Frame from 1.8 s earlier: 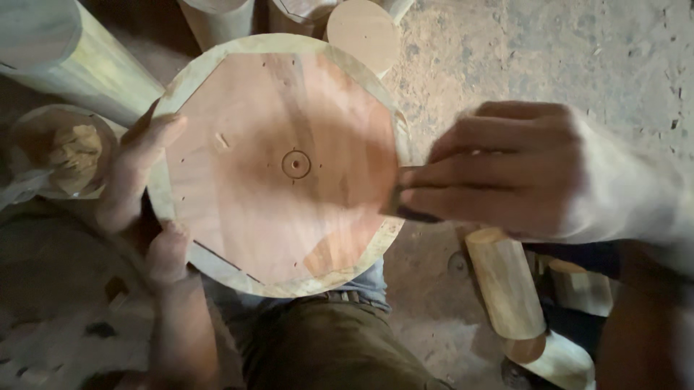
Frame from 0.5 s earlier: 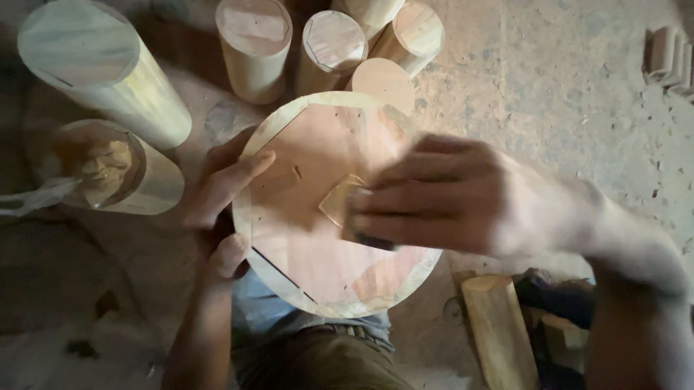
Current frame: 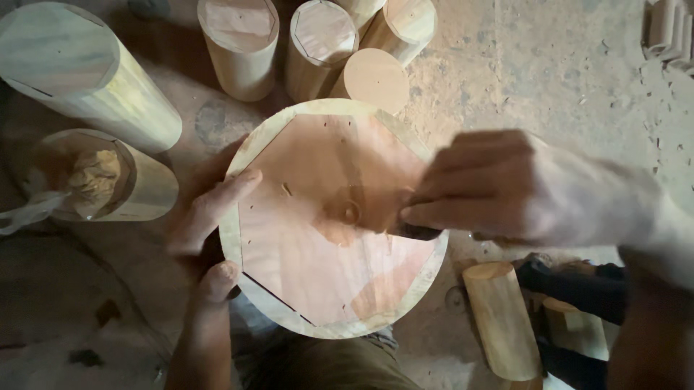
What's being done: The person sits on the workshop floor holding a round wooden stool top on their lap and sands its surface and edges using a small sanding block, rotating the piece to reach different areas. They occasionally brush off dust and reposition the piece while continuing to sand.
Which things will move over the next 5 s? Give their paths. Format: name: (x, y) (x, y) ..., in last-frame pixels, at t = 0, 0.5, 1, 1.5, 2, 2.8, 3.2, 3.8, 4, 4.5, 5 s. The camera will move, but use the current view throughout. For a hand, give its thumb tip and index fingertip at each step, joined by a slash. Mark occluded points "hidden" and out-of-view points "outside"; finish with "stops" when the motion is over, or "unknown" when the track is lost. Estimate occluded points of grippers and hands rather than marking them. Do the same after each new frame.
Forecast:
wooden cylinder with octagonal end inset: (334, 219) (326, 231) (316, 234) (309, 233) (348, 211) (351, 225) (346, 229) (350, 228) (349, 246) (350, 238) (338, 239)
small dark putty scraper: (410, 214) (311, 207) (321, 175) (280, 269) (267, 186) (242, 155) (240, 132) (261, 164) (207, 178) (294, 105) (326, 110)
left hand: (224, 266)/(248, 174) (221, 273)/(237, 168) (207, 276)/(227, 157) (164, 249)/(225, 168) (235, 214)/(230, 204) (214, 194)/(219, 193) (211, 194)/(217, 194) (217, 196)/(220, 199) (220, 199)/(222, 197) (222, 197)/(227, 196) (216, 193)/(223, 191)
right hand: (433, 211)/(416, 217) (343, 219)/(319, 192) (319, 195)/(325, 188) (283, 278)/(280, 272) (307, 176)/(299, 161) (306, 195)/(260, 159) (274, 148)/(241, 134) (292, 184)/(266, 165) (263, 194)/(235, 188) (357, 102)/(313, 113) (340, 119)/(335, 115)

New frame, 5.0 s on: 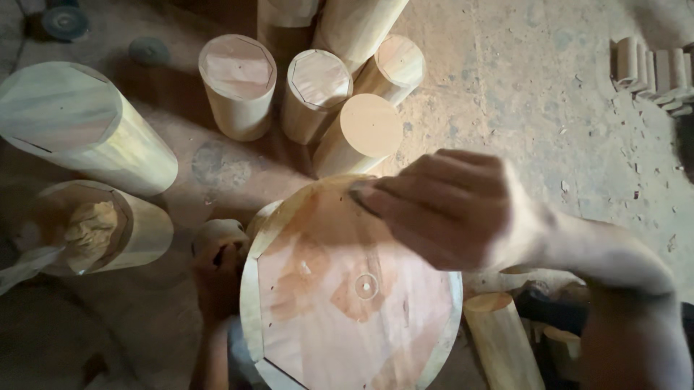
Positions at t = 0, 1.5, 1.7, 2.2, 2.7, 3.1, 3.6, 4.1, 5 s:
wooden cylinder with octagonal end inset: (351, 286) (348, 283) (352, 280) (359, 268) (356, 265) (354, 261) (359, 249) (356, 259) (338, 265)
small dark putty scraper: (364, 197) (359, 212) (381, 199) (414, 231) (398, 262) (441, 243) (323, 317) (304, 302) (267, 344)
left hand: (230, 246)/(235, 243) (244, 255)/(240, 258) (239, 252)/(240, 253) (242, 250)/(244, 250) (248, 251)/(246, 253) (239, 249)/(240, 251) (240, 254)/(243, 250) (235, 249)/(241, 246) (231, 251)/(238, 247)
right hand: (377, 205)/(374, 202) (383, 225)/(366, 228) (412, 197)/(394, 203) (445, 239)/(437, 231) (412, 252)/(407, 255) (455, 233)/(448, 237) (378, 321)/(352, 324) (350, 320)/(332, 313) (276, 352)/(285, 347)

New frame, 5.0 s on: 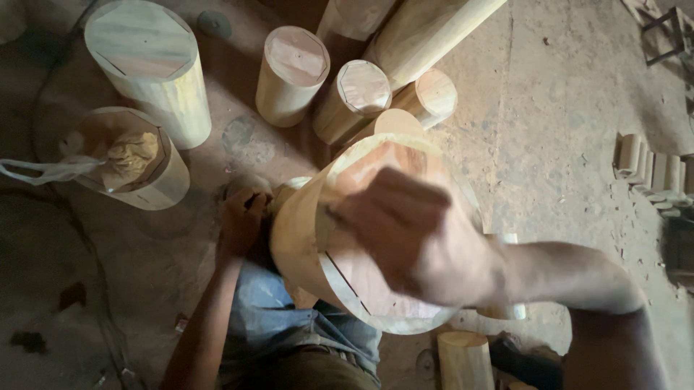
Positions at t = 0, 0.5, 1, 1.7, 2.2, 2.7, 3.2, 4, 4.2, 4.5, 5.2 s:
wooden cylinder with octagonal end inset: (352, 233) (370, 233) (369, 234) (363, 233) (376, 218) (374, 220) (372, 217) (356, 216) (361, 217) (377, 217) (389, 228)
small dark putty scraper: (333, 213) (384, 158) (360, 231) (360, 190) (352, 327) (465, 324) (400, 337) (431, 335) (474, 337) (420, 303) (333, 309)
left hand: (263, 192)/(269, 192) (262, 191)/(266, 192) (262, 194)/(268, 194) (275, 216)/(272, 204) (267, 202)/(269, 205) (270, 242)/(283, 232) (285, 265)/(308, 253) (276, 260)/(293, 246) (278, 259)/(295, 245) (286, 246)/(301, 233) (281, 254)/(295, 220)
right hand: (340, 221)/(346, 221) (393, 159)/(389, 158) (399, 243)/(390, 231) (371, 200)/(373, 193) (387, 338)/(372, 319) (490, 319)/(482, 319) (412, 369)/(409, 354) (457, 350)/(448, 347) (496, 362)/(487, 343) (450, 316)/(452, 304) (333, 346)/(325, 326)

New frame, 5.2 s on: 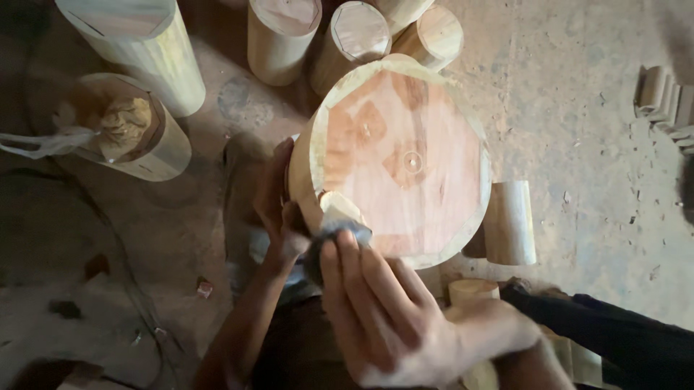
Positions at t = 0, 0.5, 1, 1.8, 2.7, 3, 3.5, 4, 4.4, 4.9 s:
wooden cylinder with octagonal end inset: (390, 163) (378, 150) (392, 162) (386, 152) (390, 159) (389, 160) (376, 167) (387, 160) (328, 167) (361, 165)
small dark putty scraper: (336, 230) (334, 201) (406, 282) (357, 233) (383, 204) (305, 194) (321, 171) (384, 267) (544, 250) (494, 216)
left hand: (285, 194)/(296, 162) (290, 193)/(298, 157) (295, 191)/(298, 153) (299, 193)/(299, 151) (299, 195)/(298, 149) (290, 199)/(290, 153) (288, 199)/(287, 149) (296, 201)/(296, 167) (281, 194)/(282, 179) (289, 187)/(290, 173)
right hand: (339, 265)/(329, 244) (351, 209)/(346, 194) (428, 289)/(418, 279) (382, 243)/(366, 227) (393, 211)/(390, 203) (308, 198)/(308, 187) (338, 177)/(331, 163) (397, 283)/(391, 264) (564, 256)/(553, 248) (503, 225)/(497, 220)

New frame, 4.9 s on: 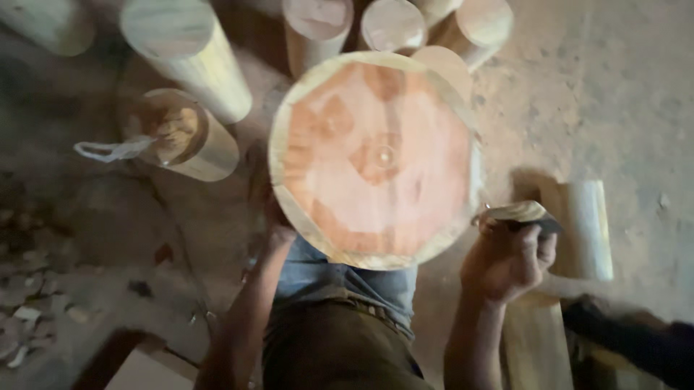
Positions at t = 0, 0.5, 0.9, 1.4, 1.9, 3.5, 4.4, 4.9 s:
wooden cylinder with octagonal end inset: (376, 160) (361, 161) (361, 118) (346, 150) (355, 149) (396, 216) (529, 221) (567, 221)
small dark putty scraper: (520, 218) (468, 133) (431, 74) (417, 62) (433, 81) hidden (509, 216) (510, 194)
left hand: (297, 183)/(302, 170) (286, 165)/(300, 164) (249, 68)/(271, 68) (238, 107)/(263, 101) (264, 141)/(283, 133) (258, 92)/(275, 78) (468, 178)/(451, 187) (493, 179)/(496, 201)
right hand: (532, 229)/(523, 223) (420, 174)/(414, 171) (439, 72)/(426, 77) (424, 64)/(410, 69) (443, 77)/(429, 69) unknown

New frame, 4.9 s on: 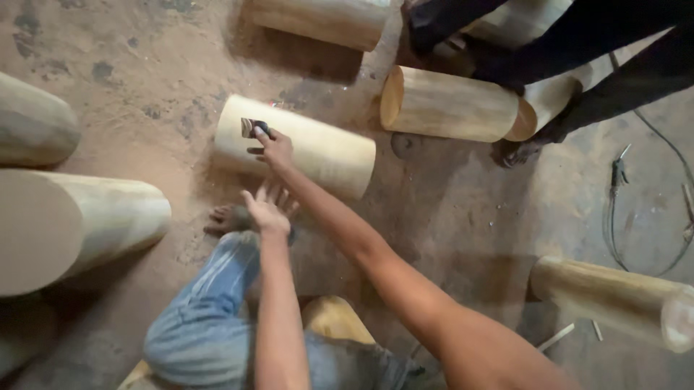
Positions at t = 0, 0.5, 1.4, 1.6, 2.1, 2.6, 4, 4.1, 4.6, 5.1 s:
wooden cylinder with octagonal end inset: (298, 146) (369, 383) (369, 383) (369, 383) (369, 383) (369, 383) hidden hidden hidden hidden
small dark putty scraper: (255, 129) (405, 242) (452, 261) (350, 294) (136, 349) (49, 214) (248, 158) (248, 187) (273, 247) (276, 245)
wooden cylinder with plain tan end: (76, 230) (76, 230) (76, 230) (76, 230) (76, 230) (76, 230) (215, 247) (209, 248) (191, 265) (199, 256)
left hand: (221, 173)/(262, 155) outside outside outside outside outside (193, 200)/(143, 184) (191, 203)/(137, 181) (121, 206)/(102, 210) (106, 207)/(124, 214)
right hand: (247, 110)/(247, 109) (402, 238)/(393, 226) (464, 274)/(452, 255) (365, 306)/(348, 290) (145, 341)/(138, 347) (49, 212)/(40, 215) (257, 162)/(249, 162) (254, 185)/(251, 187) (265, 240)/(246, 248) (269, 241)/(256, 244)

